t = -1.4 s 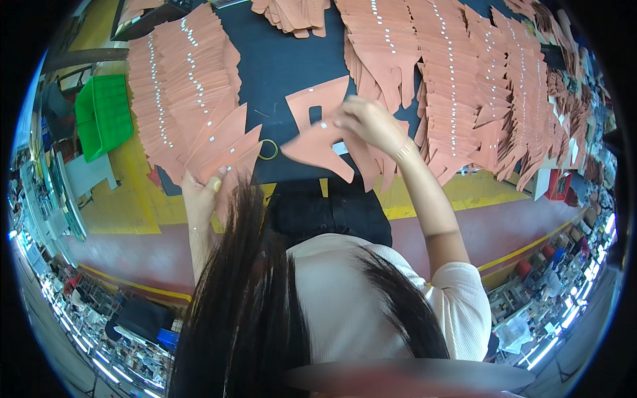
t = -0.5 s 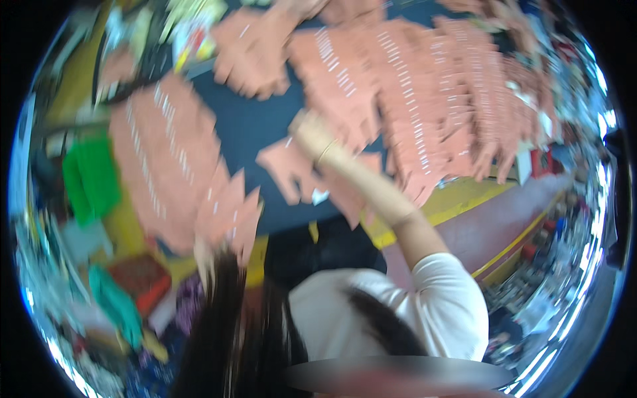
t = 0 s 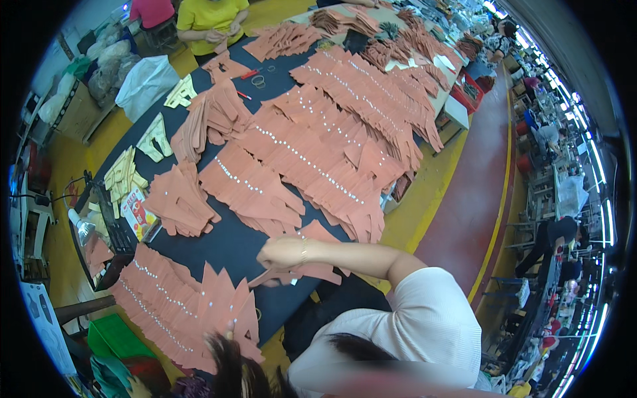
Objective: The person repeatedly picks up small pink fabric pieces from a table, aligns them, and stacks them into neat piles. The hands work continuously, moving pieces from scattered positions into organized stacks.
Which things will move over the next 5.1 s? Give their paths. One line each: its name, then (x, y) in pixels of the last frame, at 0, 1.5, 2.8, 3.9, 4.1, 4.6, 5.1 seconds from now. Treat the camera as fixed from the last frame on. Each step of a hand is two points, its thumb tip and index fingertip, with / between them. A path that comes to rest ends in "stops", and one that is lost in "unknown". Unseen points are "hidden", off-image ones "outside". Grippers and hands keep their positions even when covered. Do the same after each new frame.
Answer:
small fanned bunch of pink fabric pieces: (227, 306) (235, 267) (252, 281) stops
pink forked fabric piece: (320, 269) (320, 269) (320, 269) (301, 253) (303, 251) (291, 233) (265, 307)
left hand: (238, 310)/(229, 301) (234, 277)/(224, 271) (254, 294)/(244, 287) (311, 278)/(303, 272) (307, 272)/(301, 269) (300, 264)/(298, 256) (233, 328)/(223, 319)
right hand: (274, 268)/(275, 265) (280, 194)/(276, 187) (307, 239)/(303, 231) (307, 239)/(307, 238) (307, 238)/(308, 237) (313, 226)/(309, 224) (268, 295)/(268, 291)

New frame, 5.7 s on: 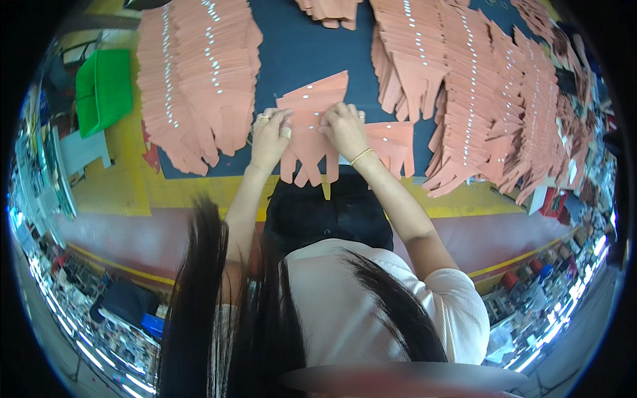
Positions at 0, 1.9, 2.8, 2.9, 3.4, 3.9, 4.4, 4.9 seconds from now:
small fanned bunch of pink fabric pieces: (313, 103) (315, 107) (318, 106) (318, 106) (314, 107) (321, 111) (324, 108) (325, 99)
pink forked fabric piece: hidden (414, 78) (414, 78) (414, 78) (414, 78) (408, 84) (383, 116) (303, 127)
left hand: (288, 123)/(290, 114) (287, 123)/(283, 117) (299, 116)/(300, 110) (299, 119)/(301, 114) (288, 123)/(292, 118) (282, 122)/(287, 116) (279, 111)/(285, 106) (261, 94)/(293, 100)
right hand: (323, 128)/(327, 122) (395, 134)/(397, 125) (394, 134)/(398, 123) (393, 135)/(397, 124) (393, 136)/(395, 127) (395, 134)/(396, 131) (405, 134)/(404, 125) (311, 114)/(313, 111)

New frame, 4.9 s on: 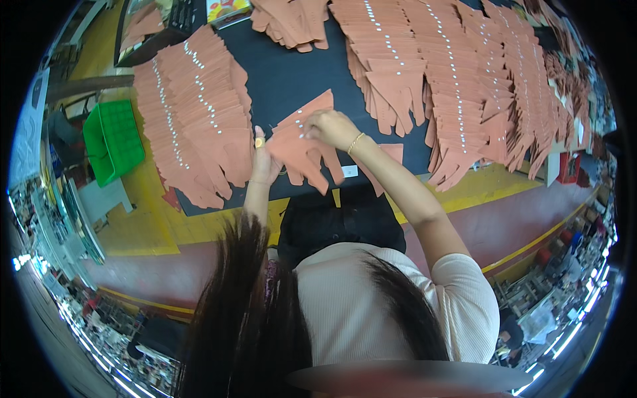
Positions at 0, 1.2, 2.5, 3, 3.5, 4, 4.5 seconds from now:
pink forked fabric piece: (302, 149) (311, 139) (317, 136) (410, 98) (396, 85) stops
left hand: (258, 127)/(289, 125) (292, 147)/(291, 143) (301, 145)/(300, 141) (393, 104)/(387, 97) (378, 89)/(369, 80) (375, 87)/(366, 78) (318, 96)/(305, 93)
right hand: (306, 137)/(308, 133) (409, 74)/(410, 67) (400, 63)/(403, 55) (469, 103)/(472, 100) (442, 118)/(443, 116) (431, 127)/(432, 124) (394, 149)/(396, 136)

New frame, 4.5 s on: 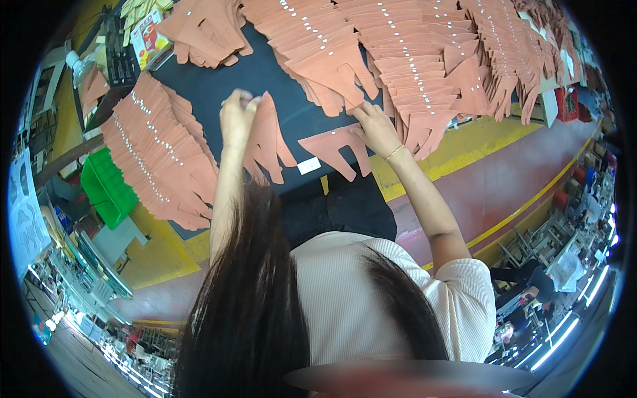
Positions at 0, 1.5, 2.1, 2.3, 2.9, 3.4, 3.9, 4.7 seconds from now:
pink forked fabric piece: (334, 143) (257, 136) (337, 99) (334, 77) stops
pink forked fabric piece: hidden (470, 86) (470, 86) (470, 86) (470, 86) (472, 86) (355, 112) (260, 132)
left hand: (261, 101)/(248, 101) (244, 144)/(242, 141) (312, 104)/(308, 102) (314, 79)/(308, 79) (307, 79)/(286, 88) (245, 142)/(229, 128) (244, 135)/(239, 132) (248, 130)/(244, 133)
right hand: (354, 129)/(353, 115) (268, 125)/(271, 115) (355, 83)/(360, 74) (352, 61)/(359, 51) (430, 63)/(440, 58) (474, 94)/(482, 93) (386, 106)/(380, 99) (265, 110)/(263, 103)

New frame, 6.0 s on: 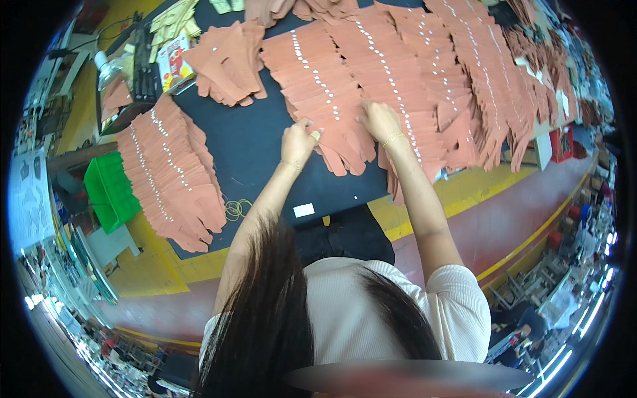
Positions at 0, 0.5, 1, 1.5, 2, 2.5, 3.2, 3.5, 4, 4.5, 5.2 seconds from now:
thick bunch of pink fabric pieces: (228, 63) (228, 63) (229, 66) (240, 49) (240, 60) (234, 56) (233, 191) (163, 224) (209, 206) (265, 181) (259, 169)
left hand: (320, 129)/(310, 125) (244, 110)/(235, 107) (203, 72)/(210, 80) (250, 67)/(226, 59) (238, 60)/(223, 52) (239, 75)/(222, 59) (238, 210)/(208, 179) (145, 263)/(144, 224) (206, 220)/(189, 199) (251, 191)/(252, 169) (252, 172)/(240, 155)
right hand: (360, 119)/(365, 111) (303, 92)/(303, 81) (232, 61)/(223, 44) (259, 60)/(254, 26) (259, 62)/(254, 30) (250, 52)/(255, 37) (290, 97)/(290, 114) (288, 110)/(277, 116) (325, 145)/(327, 144) (309, 129)/(309, 113) (282, 165)/(277, 154)

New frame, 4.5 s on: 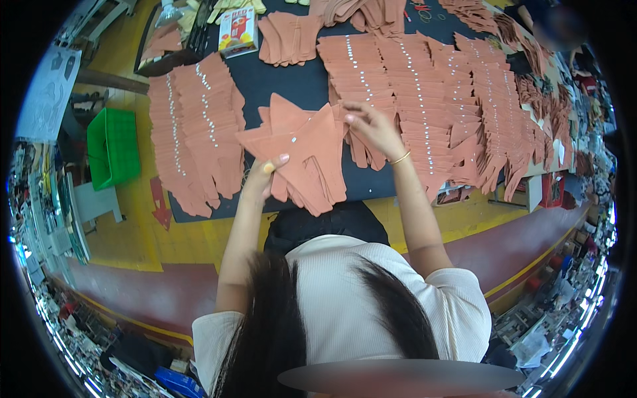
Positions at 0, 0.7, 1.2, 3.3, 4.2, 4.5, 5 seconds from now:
thick bunch of pink fabric pieces: (299, 151) (289, 145) (290, 146) (291, 148) (292, 147) (254, 180) (273, 180)
pink forked fabric piece: hidden (296, 141) (297, 143) (304, 203) (300, 213) (298, 186) (336, 196)
left hand: (286, 155)/(287, 139) (283, 144)/(270, 129) (258, 146)/(253, 140) (280, 159)/(281, 146) (295, 159)/(288, 144) (254, 197)/(253, 182) (255, 185)/(259, 172)
right hand: (351, 115)/(351, 104) (312, 145)/(310, 134) (313, 143)/(313, 137) (331, 211)/(330, 208) (329, 218)/(326, 213) (317, 178)/(316, 177) (352, 186)/(351, 185)

